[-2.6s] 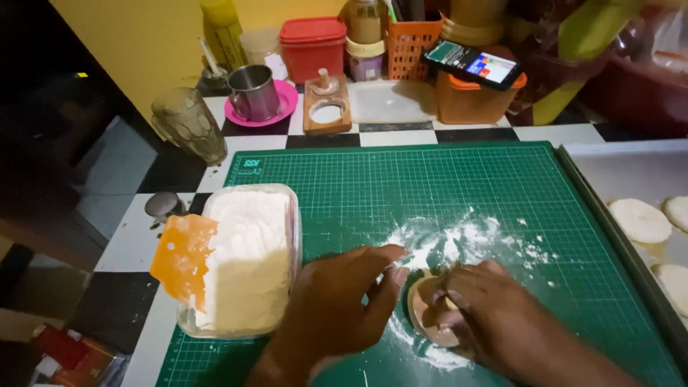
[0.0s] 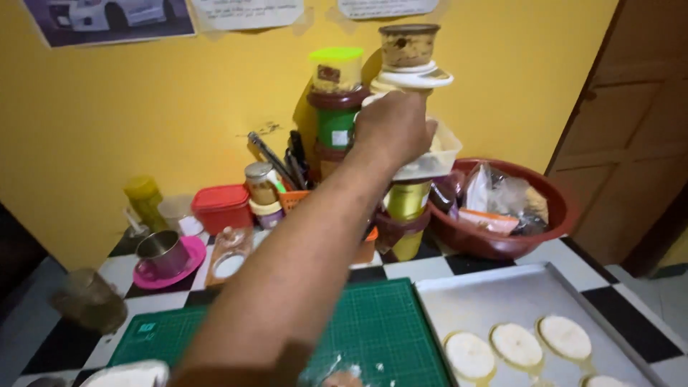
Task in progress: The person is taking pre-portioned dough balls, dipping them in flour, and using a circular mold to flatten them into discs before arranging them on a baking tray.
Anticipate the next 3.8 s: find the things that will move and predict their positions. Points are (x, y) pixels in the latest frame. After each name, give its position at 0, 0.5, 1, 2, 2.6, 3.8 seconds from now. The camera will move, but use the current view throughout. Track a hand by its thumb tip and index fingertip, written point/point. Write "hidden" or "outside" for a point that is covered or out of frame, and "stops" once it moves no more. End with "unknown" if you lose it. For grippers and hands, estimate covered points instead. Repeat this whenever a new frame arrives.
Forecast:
left hand: (430, 129)/(412, 129) (413, 113)/(419, 105) (415, 96)/(412, 86) outside outside outside

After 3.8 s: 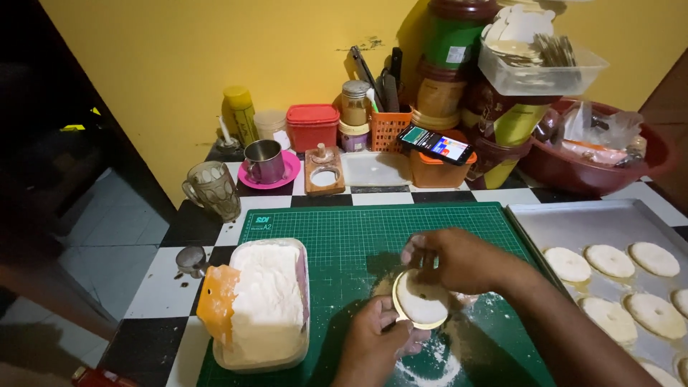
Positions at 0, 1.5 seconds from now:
left hand: (413, 321)/(407, 299) (393, 297)/(398, 290)
right hand: (418, 279)/(410, 268) (448, 297)/(425, 287)

